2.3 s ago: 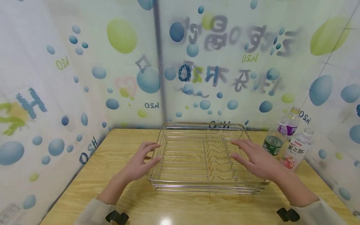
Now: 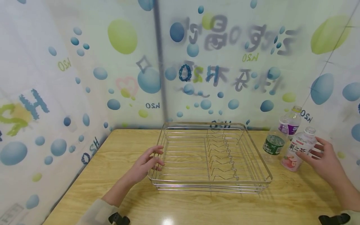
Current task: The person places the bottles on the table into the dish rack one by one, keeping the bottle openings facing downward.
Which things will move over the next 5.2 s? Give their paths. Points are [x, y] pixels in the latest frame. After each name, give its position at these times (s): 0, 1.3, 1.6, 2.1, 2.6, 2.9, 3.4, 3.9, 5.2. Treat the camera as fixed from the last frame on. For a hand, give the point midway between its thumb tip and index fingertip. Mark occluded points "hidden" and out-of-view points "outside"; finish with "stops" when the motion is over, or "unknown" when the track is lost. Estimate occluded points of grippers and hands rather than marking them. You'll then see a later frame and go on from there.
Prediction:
pink-labeled peach tea bottle: [299, 150] [298, 140] [287, 138] [265, 134] [236, 137] [224, 137] [212, 137] [205, 140] [200, 146]
left hand: [158, 152] [159, 152] [158, 152] [159, 152] [158, 152] [158, 152] [159, 151] [177, 143] [183, 149]
right hand: [306, 143] [299, 134] [288, 133] [264, 130] [236, 132] [222, 132] [210, 136] [204, 141] [211, 145]

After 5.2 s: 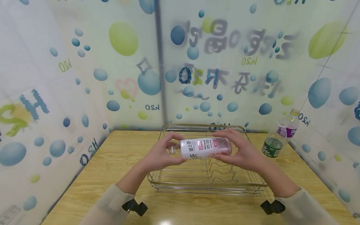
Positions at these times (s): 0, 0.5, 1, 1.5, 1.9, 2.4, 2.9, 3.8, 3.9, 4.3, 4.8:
pink-labeled peach tea bottle: [200, 148] [200, 147] [198, 145] [201, 144] [198, 144] [195, 139] [196, 139] [199, 138] [199, 138] [197, 130] [189, 115]
left hand: [182, 151] [183, 152] [191, 147] [193, 150] [190, 147] [189, 139] [189, 141] [154, 151] [154, 152] stops
right hand: [211, 147] [213, 146] [207, 143] [201, 136] [204, 127] [197, 134] [196, 136] [199, 135] [199, 134] [197, 127] [190, 110]

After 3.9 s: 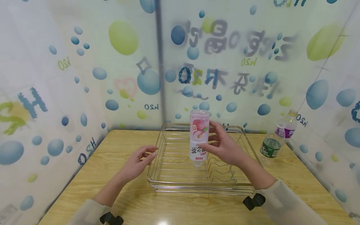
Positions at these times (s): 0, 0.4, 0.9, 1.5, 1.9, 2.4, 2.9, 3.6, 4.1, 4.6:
pink-labeled peach tea bottle: [199, 138] [197, 130] [188, 115] [177, 115] [172, 119] [172, 128] [170, 132] stops
right hand: [199, 134] [197, 127] [189, 110] [177, 111] [173, 114] [172, 123] [170, 127] [170, 128] [170, 130] [170, 131]

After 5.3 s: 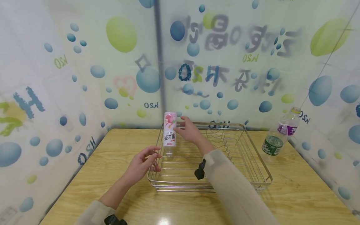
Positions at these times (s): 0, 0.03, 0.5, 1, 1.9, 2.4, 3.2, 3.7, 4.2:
green-labeled clear water bottle: [273, 142] [273, 142] [273, 142] [273, 142] [273, 142] [273, 142] [273, 142] [275, 139] [272, 129]
right hand: [175, 122] [175, 121] [184, 105] [212, 109] [283, 115] [290, 130] [276, 136] [275, 133] [271, 122]

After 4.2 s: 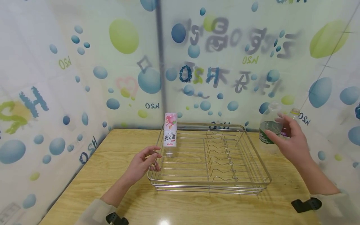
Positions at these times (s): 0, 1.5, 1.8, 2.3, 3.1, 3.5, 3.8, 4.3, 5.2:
green-labeled clear water bottle: [271, 129] [223, 135] [219, 140] [213, 144] [209, 142] [203, 139] [203, 139] [201, 141] [201, 141]
left hand: [155, 152] [157, 145] [172, 142] [194, 141] [189, 139] [178, 133] [177, 135] [181, 140] [190, 148]
right hand: [270, 123] [219, 134] [213, 138] [207, 144] [210, 142] [217, 142] [218, 141] [217, 141] [210, 122]

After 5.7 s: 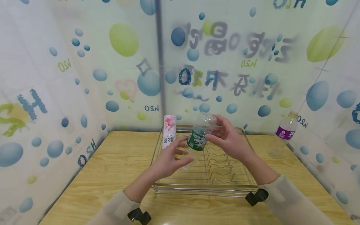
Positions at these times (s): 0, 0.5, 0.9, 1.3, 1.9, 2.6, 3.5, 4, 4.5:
green-labeled clear water bottle: [196, 142] [198, 141] [198, 142] [198, 142] [201, 142] [200, 138] [190, 120] [185, 118] [186, 119]
left hand: [189, 147] [191, 148] [192, 148] [191, 149] [162, 147] [156, 155] stops
right hand: [207, 125] [201, 130] [200, 130] [199, 130] [202, 130] [202, 127] [191, 108] [186, 107] [186, 110]

